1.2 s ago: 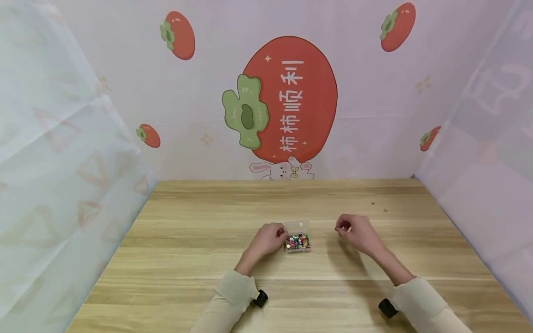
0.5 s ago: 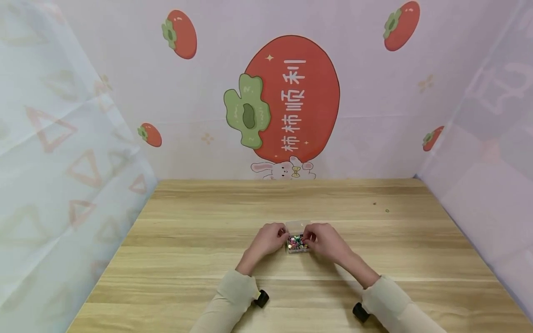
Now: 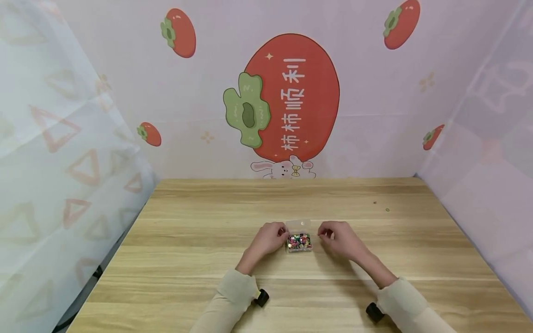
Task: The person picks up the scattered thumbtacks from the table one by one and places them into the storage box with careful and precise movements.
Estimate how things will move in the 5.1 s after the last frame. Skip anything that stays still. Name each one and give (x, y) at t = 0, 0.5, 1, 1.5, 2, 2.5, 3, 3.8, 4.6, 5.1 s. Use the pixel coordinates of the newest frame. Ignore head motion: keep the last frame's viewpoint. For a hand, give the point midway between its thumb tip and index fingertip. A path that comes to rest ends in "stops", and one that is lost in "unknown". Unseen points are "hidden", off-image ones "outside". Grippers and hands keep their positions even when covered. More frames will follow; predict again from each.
small metallic thumbtack: (387, 209) (387, 209) (387, 209) (387, 209) (386, 211) (388, 211) (383, 216) (364, 218) (326, 231) (304, 235)
right hand: (316, 238) (349, 227) (378, 215) (390, 212) (387, 211) (389, 215) (384, 218) (365, 220) (325, 232) (301, 236)

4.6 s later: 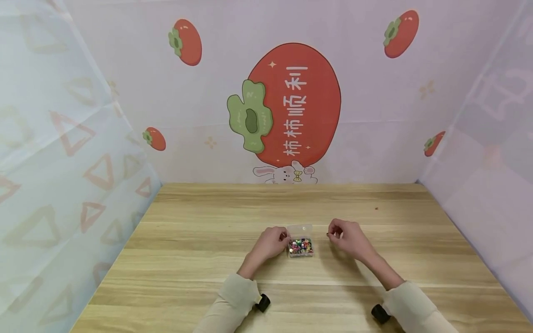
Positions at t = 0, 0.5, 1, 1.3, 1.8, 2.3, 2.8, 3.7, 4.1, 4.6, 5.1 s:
small metallic thumbtack: (327, 235) (305, 239) hidden hidden hidden hidden hidden hidden hidden hidden hidden
small dark thumbtack: (376, 208) (376, 208) (376, 208) (376, 208) (376, 208) (376, 208) (376, 209) (374, 211) (364, 211) (340, 222) (316, 231)
right hand: (326, 237) (303, 240) (299, 240) (312, 235) (349, 220) (368, 213) (374, 211) (375, 211) (362, 212) (338, 224) (313, 234)

